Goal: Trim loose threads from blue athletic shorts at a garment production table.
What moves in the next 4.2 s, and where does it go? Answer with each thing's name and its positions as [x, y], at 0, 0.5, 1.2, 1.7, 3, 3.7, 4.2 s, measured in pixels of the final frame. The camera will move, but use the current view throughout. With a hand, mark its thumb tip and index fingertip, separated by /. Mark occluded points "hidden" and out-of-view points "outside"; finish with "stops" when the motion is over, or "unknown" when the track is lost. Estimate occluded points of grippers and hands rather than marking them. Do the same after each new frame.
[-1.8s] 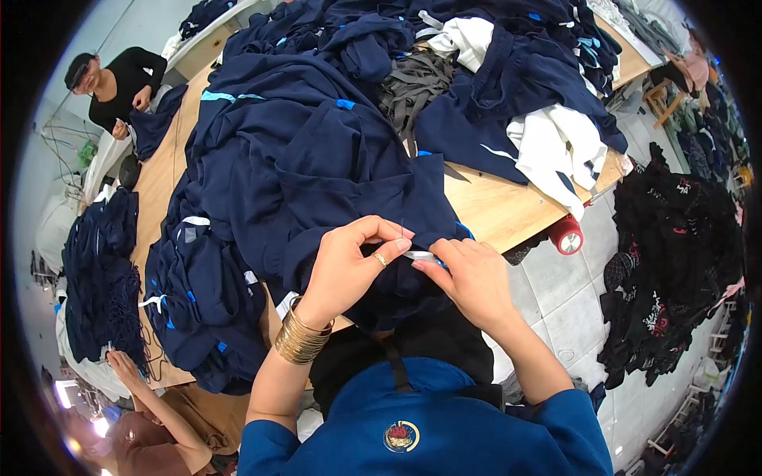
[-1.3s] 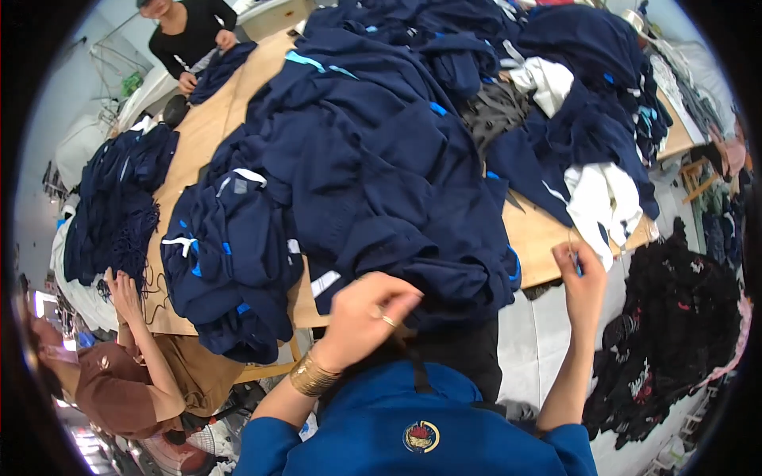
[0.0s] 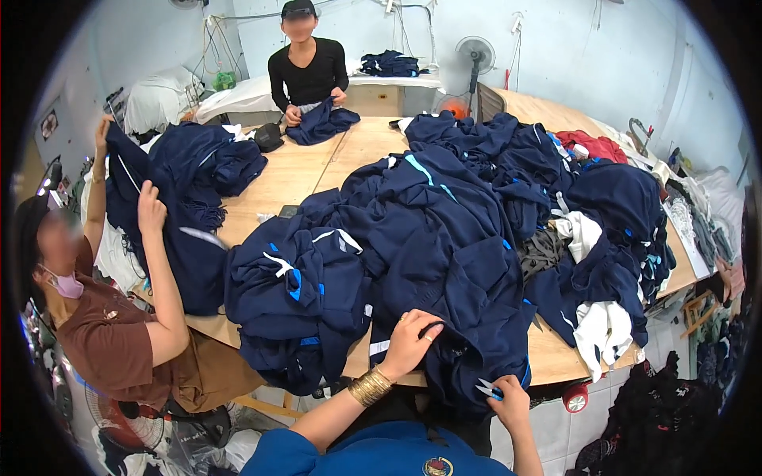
navy athletic shorts: [467, 327] [481, 322] [482, 326] [493, 321] stops
blue-handled thread snips: [491, 390] [593, 350] [558, 355] [508, 348] [505, 363] [530, 353] [507, 367]
left hand: [440, 329]/[439, 323] [392, 282]/[396, 288] [430, 303]/[437, 308] [462, 339]/[462, 332] [473, 358]/[475, 354] [478, 360]/[480, 359] [480, 358]/[481, 357]
right hand: [489, 397]/[496, 385] [582, 343]/[579, 341] [551, 344]/[553, 343] [495, 355]/[505, 341] [499, 357]/[502, 342] [511, 352]/[520, 343] [498, 374]/[509, 360]

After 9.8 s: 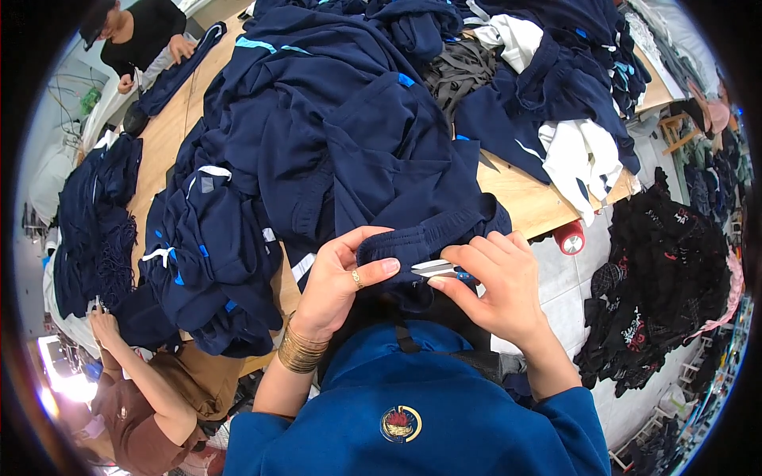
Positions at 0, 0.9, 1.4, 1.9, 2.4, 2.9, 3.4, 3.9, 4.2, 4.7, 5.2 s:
blue-handled thread snips: [444, 270] [447, 273] [448, 270] [451, 270] [448, 267] [515, 237] [463, 254] [451, 266] [463, 270] [452, 266] [449, 262]
left hand: [397, 265]/[396, 235] [399, 268]/[400, 235] [398, 264]/[398, 231] [397, 263]/[396, 230] [397, 261]/[398, 230] [405, 257]/[405, 245] [390, 259]/[392, 246] stops
right hand: [438, 282]/[450, 263] [442, 285]/[454, 265] [431, 286]/[435, 274] [439, 282]/[454, 265] [436, 279]/[448, 262] [481, 220]/[484, 223] [448, 269]/[463, 240] [446, 275]/[457, 257] [452, 294]/[457, 271] [447, 275]/[458, 257] [443, 270]/[456, 255]

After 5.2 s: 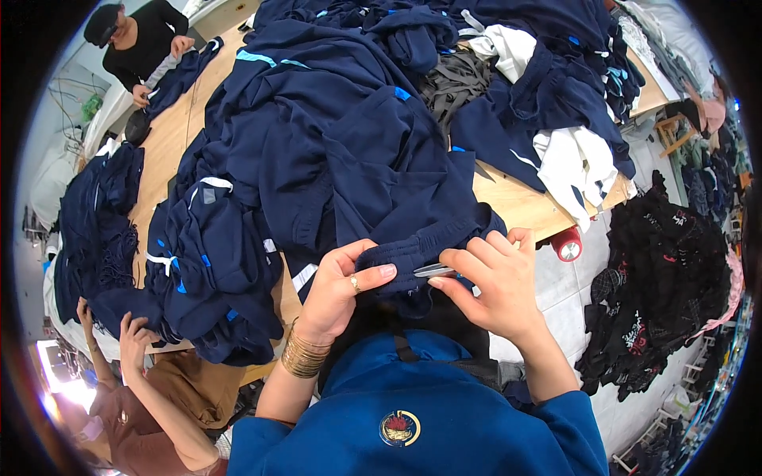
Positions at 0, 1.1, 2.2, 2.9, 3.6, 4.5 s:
blue-handled thread snips: [444, 271] [428, 305] [442, 278] [455, 266] [475, 256] [477, 259]
left hand: [391, 270]/[392, 259] [399, 269]/[389, 250] [399, 275]/[389, 254] [397, 275]/[388, 254] [395, 273]/[392, 257] [373, 290]/[383, 267]
right hand: [438, 280]/[451, 264] [426, 282]/[420, 274] [431, 288]/[450, 274] [435, 282]/[450, 270] [449, 247]/[453, 244] [447, 244]/[447, 235]

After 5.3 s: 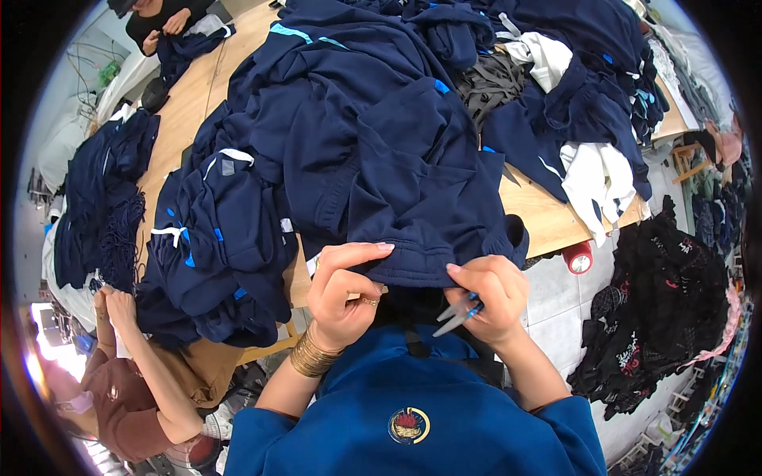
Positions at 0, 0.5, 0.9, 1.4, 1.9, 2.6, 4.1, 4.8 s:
blue-handled thread snips: [462, 311] [484, 312] [477, 320] [479, 316] [488, 301] [479, 288] [474, 265] [473, 264]
left hand: [377, 280]/[372, 287] [428, 321]/[435, 303] [421, 270]/[439, 260] [419, 273]/[430, 255] [428, 283]/[429, 253] unknown
right hand: [451, 283]/[452, 270] [464, 275]/[473, 267] [460, 281]/[469, 273] [461, 285]/[468, 273] [465, 313]/[481, 290] [465, 298]/[483, 281] [459, 280]/[473, 246] [465, 273]/[478, 249]

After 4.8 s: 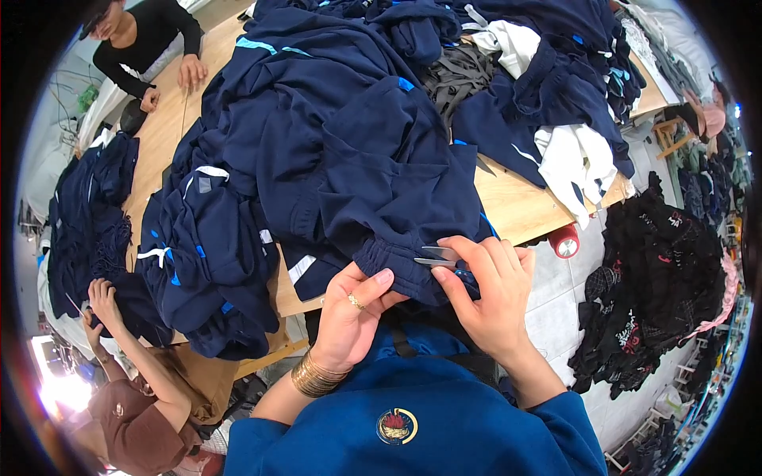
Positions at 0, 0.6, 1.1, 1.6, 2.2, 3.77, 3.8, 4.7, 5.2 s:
navy athletic shorts: [399, 200] [400, 199] [402, 203] [402, 205] [408, 206] [407, 209] [406, 209] [376, 211] [379, 206]
blue-handled thread snips: [446, 259] [447, 259] [460, 275] [464, 258] [449, 249] [473, 272] [476, 280] [535, 269] [456, 318]
left hand: [384, 270]/[399, 251] [386, 272]/[402, 254] [390, 272]/[404, 251] [403, 274]/[410, 257] [408, 277]/[414, 255] [407, 272]/[418, 261] [406, 272]/[419, 261] [350, 259]/[376, 266] [385, 271]/[398, 257]
right hand: [440, 270]/[450, 245] [434, 273]/[444, 245] [424, 275]/[433, 256] [430, 261]/[435, 262] [420, 250]/[426, 261] [450, 286]/[468, 256] [446, 285]/[465, 252] [477, 255]/[488, 255] [420, 279]/[428, 283]

